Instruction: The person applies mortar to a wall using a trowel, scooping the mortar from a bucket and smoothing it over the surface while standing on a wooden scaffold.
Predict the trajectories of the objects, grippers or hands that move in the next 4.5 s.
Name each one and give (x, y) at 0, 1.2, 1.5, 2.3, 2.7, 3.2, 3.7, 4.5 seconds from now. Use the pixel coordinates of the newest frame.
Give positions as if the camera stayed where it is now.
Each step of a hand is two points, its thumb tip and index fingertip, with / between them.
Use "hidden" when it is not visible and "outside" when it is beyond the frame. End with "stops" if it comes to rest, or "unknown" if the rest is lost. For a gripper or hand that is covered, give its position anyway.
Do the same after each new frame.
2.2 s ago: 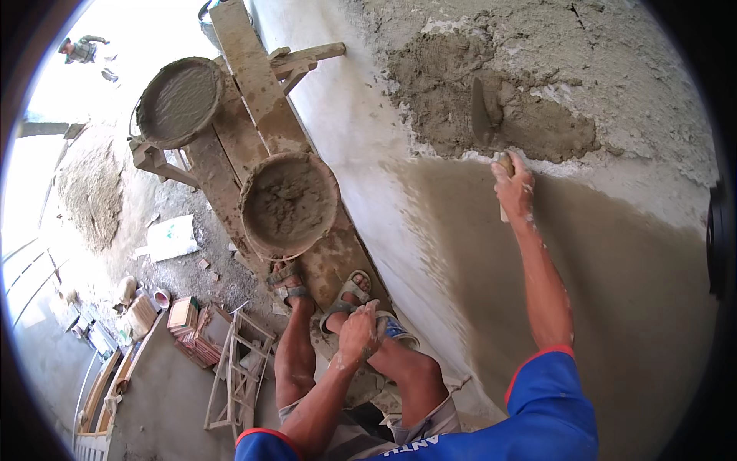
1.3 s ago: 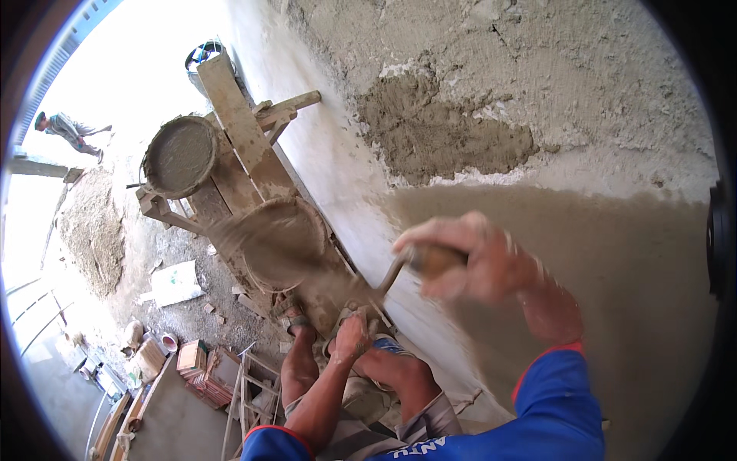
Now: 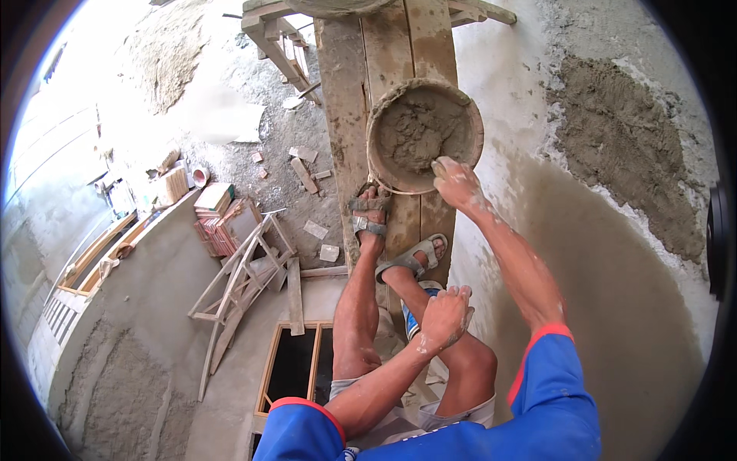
wooden-handled trowel: (435, 164) (578, 252) (686, 304) (474, 191) (418, 168) stops
blue and white water pail: (418, 311) (418, 311) (418, 311) (418, 311) (418, 311) (439, 315) (498, 271) (508, 161)
left hand: (468, 310)/(463, 297) (470, 272)/(465, 257) (460, 270)/(456, 252) (415, 232)/(413, 228) (411, 251)/(408, 249) (427, 301)/(423, 295) (433, 311)/(429, 304) (435, 329)/(430, 322)
right hand: (441, 179)/(442, 170) (633, 340)/(659, 290) (694, 290)/(698, 276) (484, 232)/(493, 205) (465, 310)/(468, 288) (459, 324)/(451, 305) (521, 294)/(530, 263) (548, 174)/(549, 142)

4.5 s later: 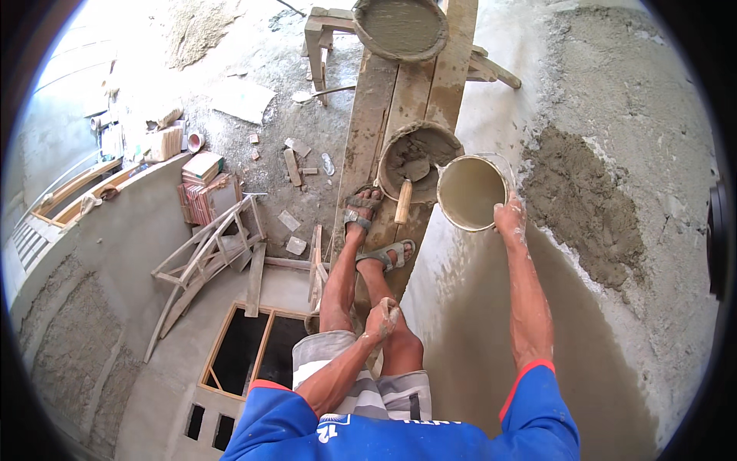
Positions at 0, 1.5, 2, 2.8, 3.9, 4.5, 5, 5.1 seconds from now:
wooden-handled trowel: (409, 184) (406, 185) (401, 178) (405, 182) (454, 192) (424, 172) (451, 155) (444, 152)
blue and white water pail: (473, 192) (470, 196) (460, 268) (381, 312) (395, 298) stops
left hand: (396, 309)/(392, 303) (409, 224)/(397, 199) (394, 210)/(392, 178) (392, 201)/(398, 180) (387, 206)/(378, 202) (396, 196)/(389, 189) stops
right hand: (502, 208)/(509, 186) (493, 216)/(504, 201) (480, 295)/(488, 275) (394, 321)/(385, 305) (461, 219)/(462, 196) (433, 199)/(434, 182) (463, 174)/(460, 156) (455, 168)/(451, 157)

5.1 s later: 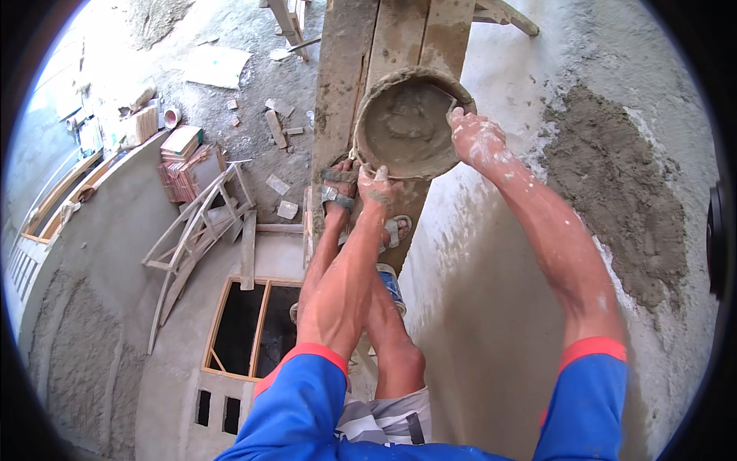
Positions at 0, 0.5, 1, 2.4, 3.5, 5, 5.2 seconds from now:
wooden-handled trowel: (450, 109) (445, 148) (381, 143) (421, 165) (430, 161) (443, 160) (444, 88)
mortar bucket: (415, 123) (415, 127) (398, 121) (412, 126) (405, 126) (401, 115) (405, 113)
left hand: (386, 166)/(377, 157) (386, 169)/(374, 160) (357, 167)/(366, 167) (377, 168)/(372, 162) (370, 170)/(362, 159) (358, 149)/(347, 143) (397, 157)/(385, 149)
right hand: (466, 132)/(460, 117) (453, 170)/(455, 167) (397, 159)/(380, 148) (434, 187)/(432, 178) (423, 180)/(423, 175) (457, 176)/(447, 158) (468, 116)/(462, 110)

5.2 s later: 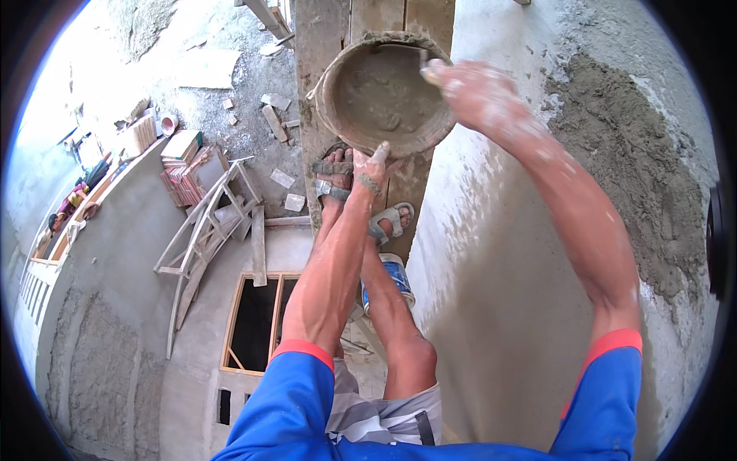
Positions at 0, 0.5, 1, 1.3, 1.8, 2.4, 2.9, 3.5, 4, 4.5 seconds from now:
wooden-handled trowel: (423, 63) (391, 107) (418, 62) (423, 85) (406, 129) (385, 126) (402, 107) (424, 125) (422, 98) (373, 141)
mortar bucket: (387, 96) (375, 100) (371, 87) (376, 102) (360, 90) (374, 87) (353, 98) stops
left hand: (385, 143)/(372, 136) (385, 145)/(375, 140) (376, 140)/(369, 130) (378, 148)/(375, 147) (371, 145)/(373, 145) (369, 144)/(370, 144) (399, 234)/(387, 218) (415, 258)/(409, 246) (427, 254)/(419, 240) (419, 254)/(410, 242)
right hand: (453, 90)/(446, 85) (408, 142)/(406, 127) (421, 76)/(414, 65) (441, 117)/(445, 115) (417, 153)/(408, 142) (394, 166)/(387, 136) (413, 147)/(414, 124) (443, 151)/(438, 133) (440, 116)/(438, 117) (382, 162)/(374, 143)

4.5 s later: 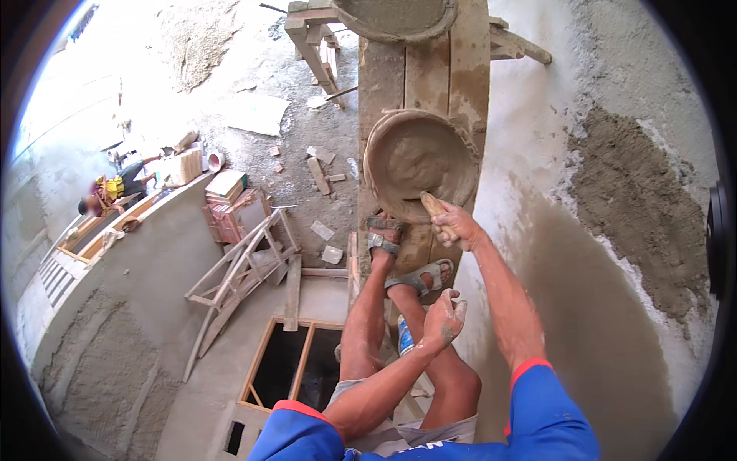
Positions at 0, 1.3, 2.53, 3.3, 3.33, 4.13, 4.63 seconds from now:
wooden-handled trowel: (427, 199) (444, 196) (423, 198) (429, 196) (424, 195) (466, 153) (464, 183)
mortar bucket: (421, 165) (424, 175) (425, 175) (429, 178) (422, 176) (433, 175) (427, 180)
left hand: (461, 300)/(454, 290) (392, 193)/(393, 179) (396, 199)/(399, 190) (400, 203)/(400, 196) (398, 204)/(397, 197) (408, 205)/(410, 194) (408, 205)/(410, 195)
right hand: (435, 218)/(427, 201) (462, 227)/(459, 206) (425, 226)/(423, 204) (445, 232)/(445, 206) (448, 234)/(448, 209) (485, 200)/(479, 180) (484, 197)/(475, 196)

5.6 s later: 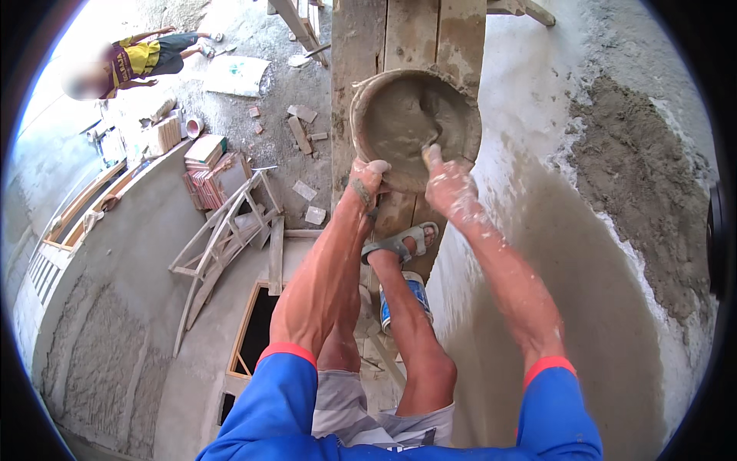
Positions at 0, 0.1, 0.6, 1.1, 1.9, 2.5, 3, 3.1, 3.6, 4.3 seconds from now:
wooden-handled trowel: (432, 138) (419, 142) (445, 112) (412, 162) (428, 179) (434, 181) (471, 254) (511, 310) (535, 420) (570, 454)
mortar bucket: (416, 130) (410, 129) (413, 132) (404, 132) (407, 128) (406, 135) (463, 177) (477, 198) (556, 321) (603, 415)
left hand: (386, 163)/(387, 153) (385, 163)/(387, 153) (383, 164)/(385, 156) (378, 169)/(381, 168) (377, 164)/(381, 152) (374, 168)/(377, 160) (408, 229)/(415, 206) (413, 259)/(420, 223) (464, 381)/(483, 342) outside/(553, 434)
right hand: (439, 177)/(440, 150) (431, 185)/(431, 159) (456, 146)/(455, 126) (429, 189)/(419, 169) (455, 208)/(448, 176) (473, 215)/(464, 188) (488, 304)/(491, 260) (530, 360)/(537, 317) (526, 447)/(532, 420) outside/(560, 454)

